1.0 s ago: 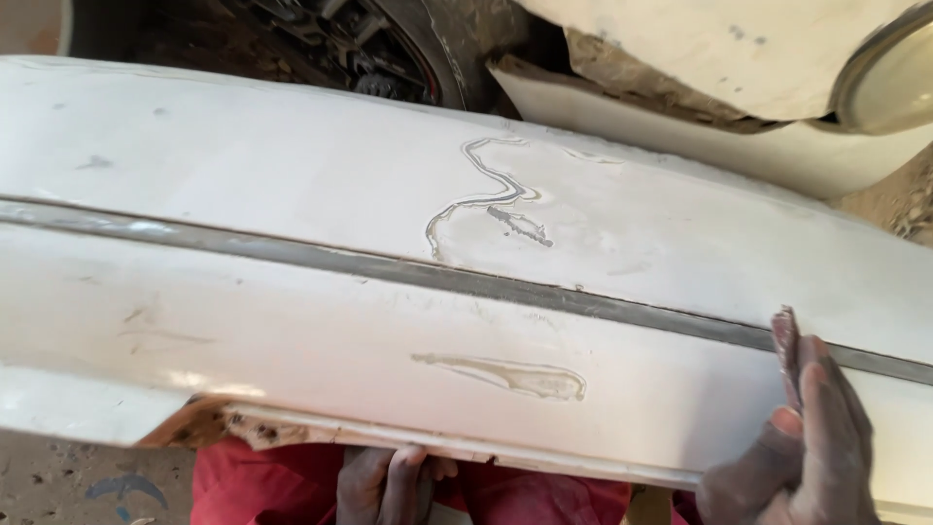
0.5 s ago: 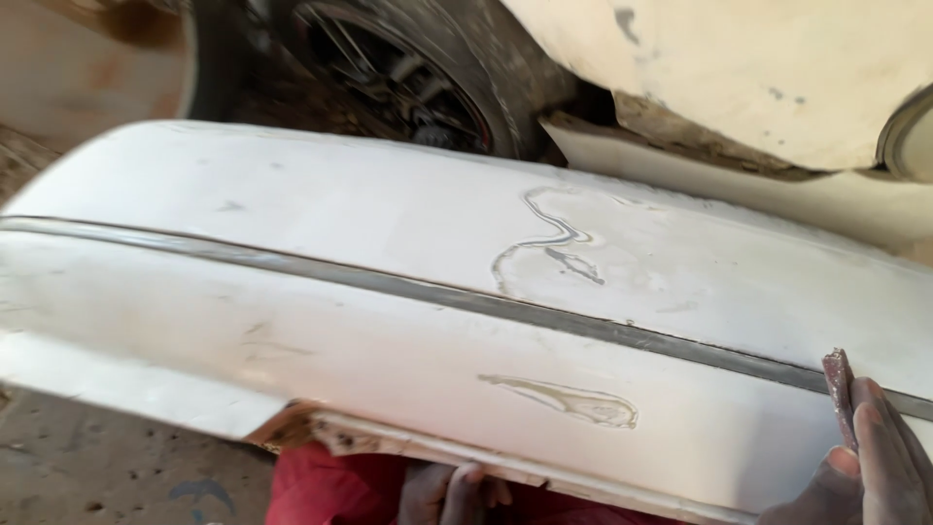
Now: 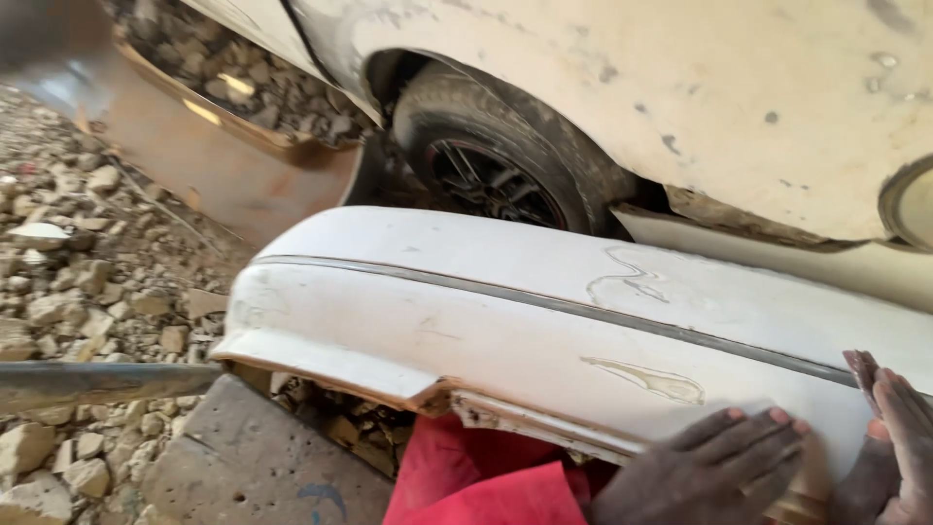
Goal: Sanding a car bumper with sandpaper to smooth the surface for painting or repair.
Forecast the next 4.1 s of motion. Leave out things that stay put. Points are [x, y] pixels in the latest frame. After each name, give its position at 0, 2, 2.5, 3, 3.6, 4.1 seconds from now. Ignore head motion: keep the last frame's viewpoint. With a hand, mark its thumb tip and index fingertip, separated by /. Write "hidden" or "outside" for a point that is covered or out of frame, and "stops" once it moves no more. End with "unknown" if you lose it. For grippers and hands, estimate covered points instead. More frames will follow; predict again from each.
folded brown sandpaper piece: [863, 376] hidden hidden hidden [852, 401] [835, 387]
left hand: [757, 478]/[800, 452] [644, 423]/[630, 354] [622, 408]/[554, 320] [617, 405]/[568, 322] [621, 436]/[546, 349] [611, 499]/[557, 391]

